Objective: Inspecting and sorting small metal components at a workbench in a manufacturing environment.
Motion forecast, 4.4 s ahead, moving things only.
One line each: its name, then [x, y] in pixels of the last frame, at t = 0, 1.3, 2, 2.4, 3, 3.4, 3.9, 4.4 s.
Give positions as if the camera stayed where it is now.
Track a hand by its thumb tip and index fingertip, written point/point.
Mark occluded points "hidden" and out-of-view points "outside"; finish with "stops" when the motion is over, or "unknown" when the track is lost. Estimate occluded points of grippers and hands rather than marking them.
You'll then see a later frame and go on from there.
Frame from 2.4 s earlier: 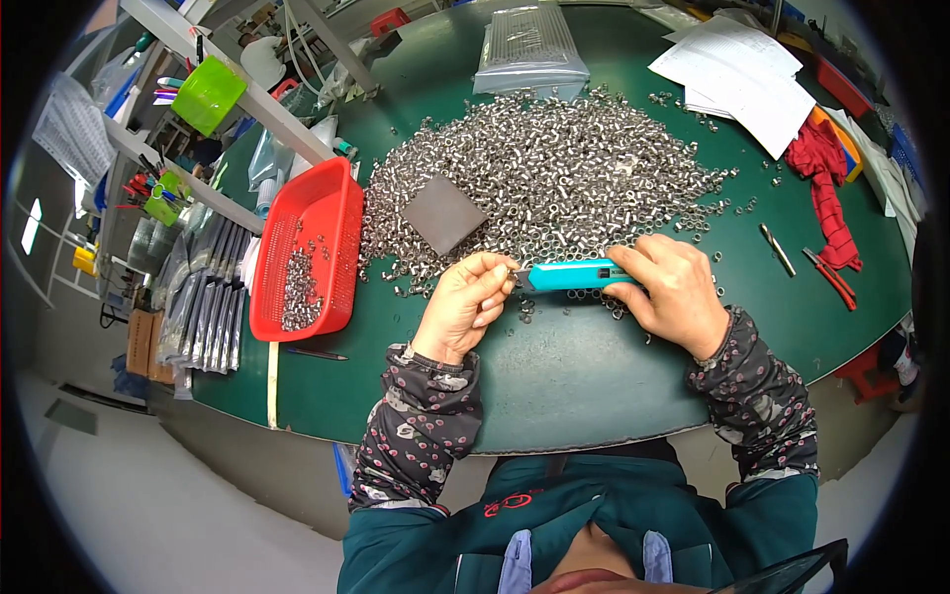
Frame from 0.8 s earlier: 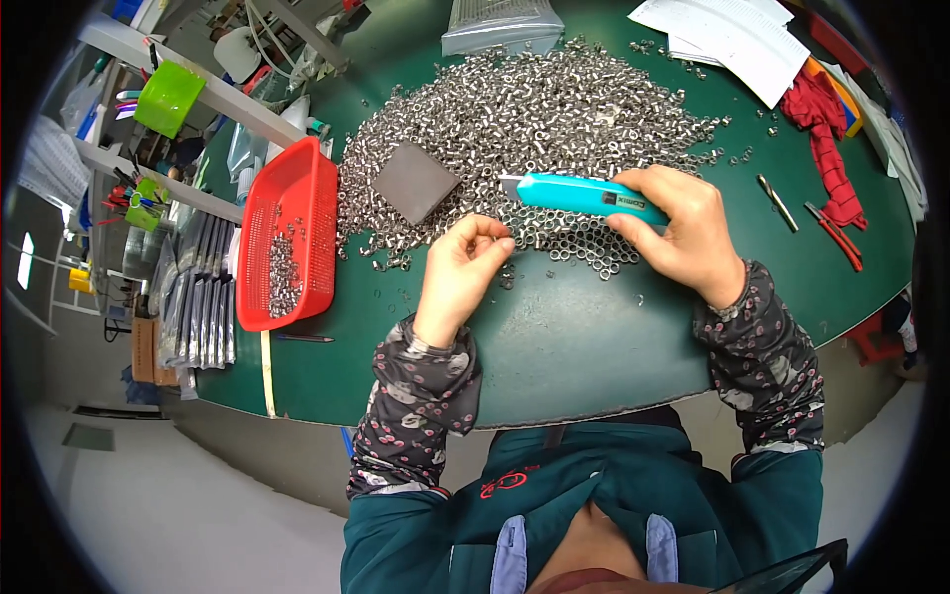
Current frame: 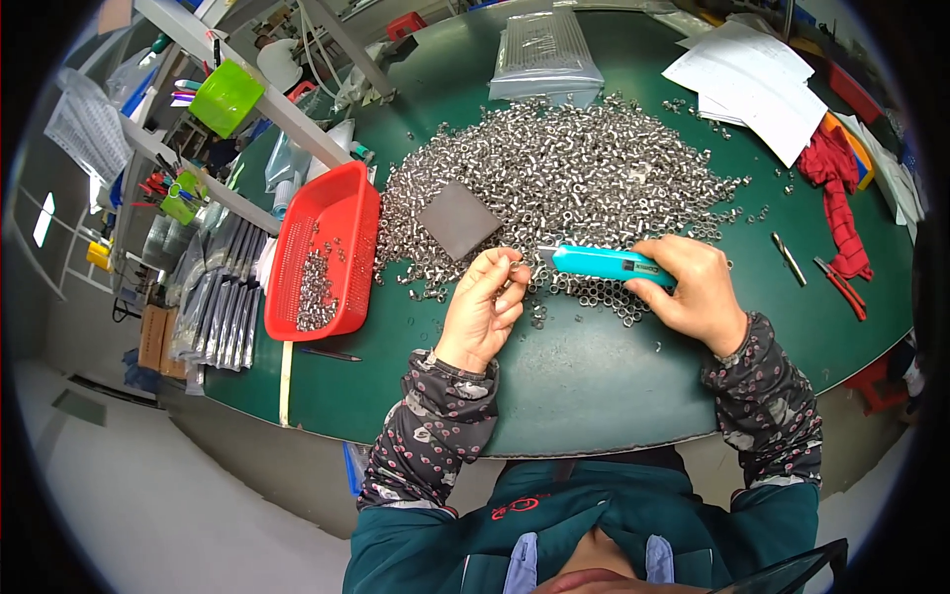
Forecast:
teal utility knife: [606, 263] hidden [588, 286] [588, 285] [589, 290] [590, 292] stops
small metal ring: [518, 266] [524, 275] [523, 276] [523, 277] [526, 287] [530, 295] [535, 306] [542, 309]
left hand: [500, 260]/[514, 257] [511, 263]/[522, 268] [511, 261]/[518, 273] [511, 259]/[520, 275] [519, 269]/[519, 288] [526, 278]/[524, 296] [534, 293]/[525, 313] [543, 298]/[531, 316]

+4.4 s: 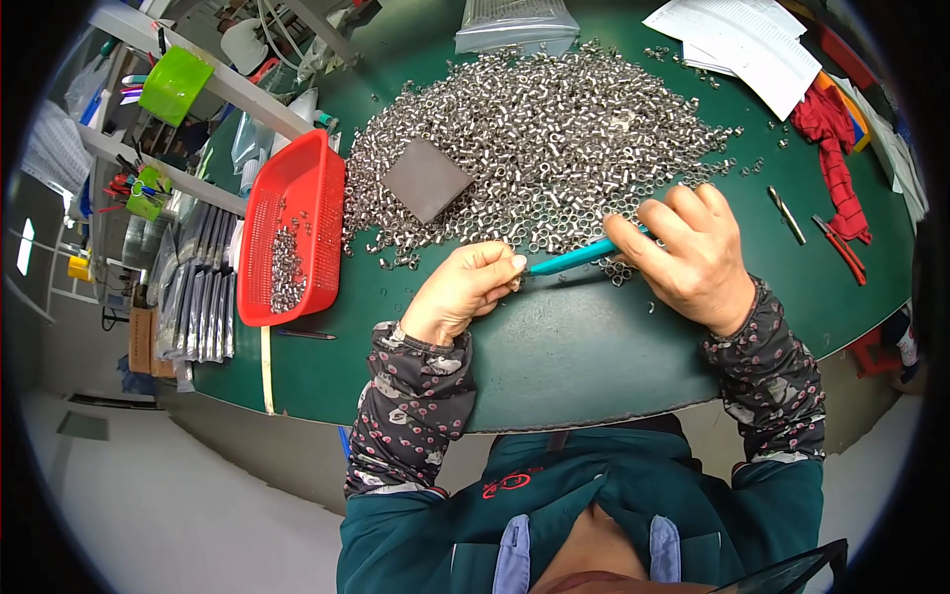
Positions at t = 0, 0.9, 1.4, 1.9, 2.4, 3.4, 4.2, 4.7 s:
teal utility knife: [576, 257] [573, 244] [570, 246] [572, 242] [573, 242] [572, 241] [579, 291] [593, 218]
small metal ring: [521, 272] [497, 229] [497, 236] [501, 238] [502, 238] [500, 236] [473, 221] [476, 218]
left hand: [521, 260]/[509, 281] [484, 227]/[491, 218] [486, 231]/[493, 224] [487, 233]/[496, 226] [491, 233]/[501, 230] [485, 225]/[500, 236] [462, 214]/[486, 237] [465, 216]/[476, 224]
right hand: [632, 254]/[621, 221] [606, 264]/[608, 244] [605, 266]/[607, 243] [611, 259]/[614, 232] [612, 257]/[616, 226] [614, 258]/[616, 227] [620, 294]/[621, 266] [630, 241]/[638, 210]

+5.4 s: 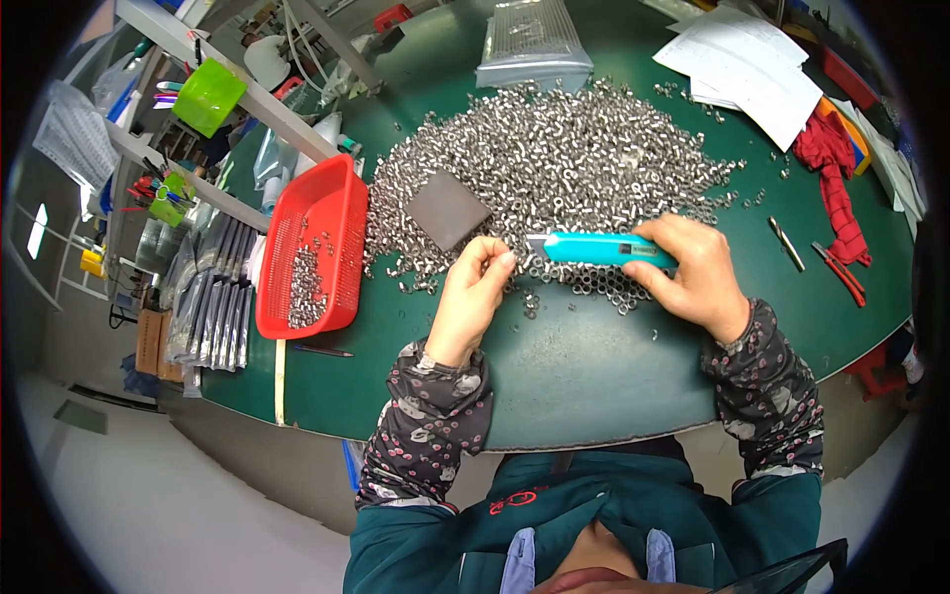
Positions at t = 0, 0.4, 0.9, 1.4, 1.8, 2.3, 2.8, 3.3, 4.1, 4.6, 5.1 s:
teal utility knife: [601, 248] [592, 264] [584, 270] [582, 272] [582, 271] [581, 272] [583, 273] [584, 278] [587, 283] [593, 265] [585, 273]
small metal ring: [512, 254] [511, 253] [514, 258] [513, 262] [513, 262] [512, 264] [515, 268] [519, 277] [531, 292] [522, 273] [510, 257]
left hand: [511, 256]/[509, 262] [494, 247]/[509, 246] [497, 250]/[512, 249] [499, 251]/[511, 255] [496, 249]/[512, 257] [496, 250]/[511, 261] [504, 249]/[509, 269] [514, 260]/[511, 281] [531, 280]/[522, 302] [510, 259]/[516, 275] [495, 248]/[503, 243]
right hand: [634, 268]/[644, 240] [622, 282]/[630, 256] [615, 289]/[622, 268] [617, 291]/[621, 271] [614, 289]/[623, 264] [618, 289]/[625, 260] [620, 288]/[625, 259] [624, 292]/[633, 263] [639, 286]/[639, 258] [643, 272]/[642, 245] [615, 291]/[625, 271]

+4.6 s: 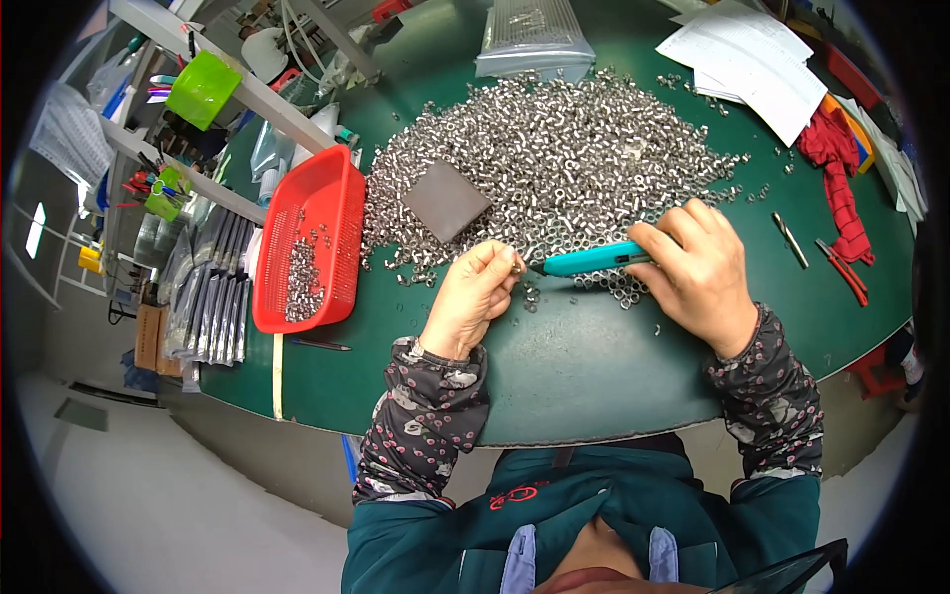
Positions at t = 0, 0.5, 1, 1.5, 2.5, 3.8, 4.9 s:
teal utility knife: [594, 258] [585, 267] [584, 268] [583, 265] [586, 259] [617, 218] [590, 263]
small metal ring: [521, 266] [510, 249] [511, 253] [514, 257] [518, 259] [506, 245] [514, 252]
left hand: [510, 251]/[515, 268] [494, 241]/[502, 236] [499, 247]/[506, 240] [500, 249]/[511, 247] [505, 249]/[519, 255] [495, 237]/[512, 247] [500, 244]/[514, 245]
right hand: [645, 267]/[644, 239] [616, 285]/[627, 265] [614, 290]/[620, 275] [615, 284]/[625, 261] [624, 275]/[636, 247] [649, 242]/[662, 217] [620, 278]/[636, 261]

